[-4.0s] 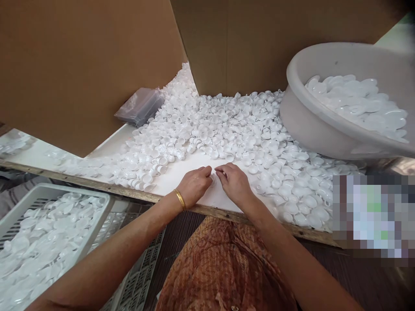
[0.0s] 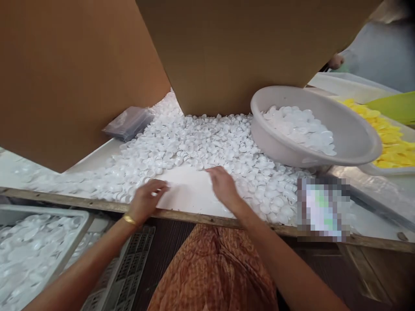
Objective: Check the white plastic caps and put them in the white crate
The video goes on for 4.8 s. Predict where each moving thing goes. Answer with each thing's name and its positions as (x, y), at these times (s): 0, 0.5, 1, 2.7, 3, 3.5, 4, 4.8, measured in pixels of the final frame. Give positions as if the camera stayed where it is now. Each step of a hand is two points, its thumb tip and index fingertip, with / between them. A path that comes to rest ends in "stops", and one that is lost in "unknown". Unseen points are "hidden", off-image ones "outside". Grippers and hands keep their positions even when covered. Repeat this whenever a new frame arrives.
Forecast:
white plastic cap: hidden hidden (203, 186) hidden (205, 184) (150, 185) hidden hidden
right hand: (214, 174)/(207, 172) (213, 184)/(214, 181) (207, 181)/(202, 179) (201, 179)/(197, 181) (204, 180)/(202, 184) (225, 181)/(222, 180) (199, 196)/(197, 190) (198, 190)/(196, 187)

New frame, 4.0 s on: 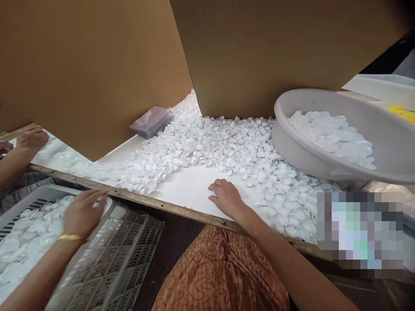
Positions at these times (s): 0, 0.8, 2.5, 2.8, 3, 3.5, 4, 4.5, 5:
left hand: (125, 189)/(127, 188) (199, 187)/(199, 190) unknown
right hand: (211, 197)/(210, 191) (211, 191)/(209, 188) (241, 192)/(240, 190) (229, 189)/(227, 190) (214, 188)/(219, 184) (214, 183)/(212, 184) (215, 188)/(211, 188) stops

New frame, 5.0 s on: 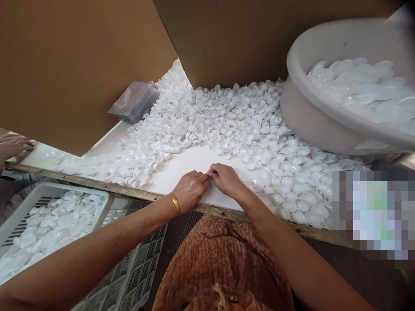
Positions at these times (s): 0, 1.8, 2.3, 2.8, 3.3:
white plastic cap: hidden hidden hidden (230, 176) (216, 179)
right hand: (209, 175)/(208, 178) (249, 180)/(246, 178) (226, 177)/(223, 173) (225, 179)/(229, 170) (213, 182)/(213, 174)

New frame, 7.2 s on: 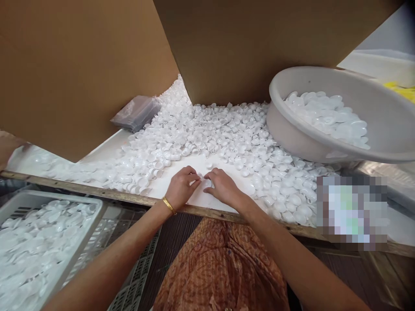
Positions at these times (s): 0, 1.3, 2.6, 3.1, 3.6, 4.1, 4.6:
white plastic cap: (204, 181) hidden (209, 172) (187, 185) hidden hidden hidden
left hand: (198, 179)/(199, 180) (207, 184)/(205, 187) (205, 173)/(206, 181) (181, 183)/(183, 188) unknown
right hand: (206, 191)/(206, 179) (206, 176)/(205, 179) (209, 183)/(205, 179) (199, 191)/(197, 186) (248, 168)/(241, 164) (247, 188)/(244, 189) (208, 177)/(203, 171)

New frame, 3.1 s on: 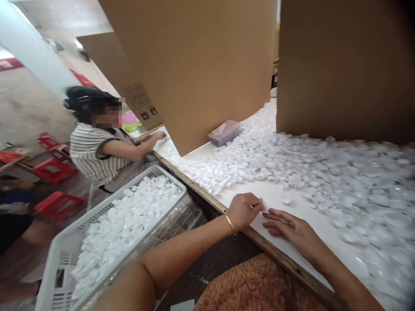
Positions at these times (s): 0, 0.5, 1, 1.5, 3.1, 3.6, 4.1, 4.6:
white plastic cap: hidden hidden hidden (271, 197) hidden (239, 193) hidden hidden
white plastic cap: hidden hidden hidden hidden hidden hidden (321, 248) (297, 236)
right hand: (276, 218)/(271, 211) (366, 227)/(351, 217) (354, 255)/(344, 252) (287, 209)/(282, 200) (285, 198)/(284, 201) (356, 249)/(344, 244) (330, 252)/(324, 246) (300, 246)/(304, 235)

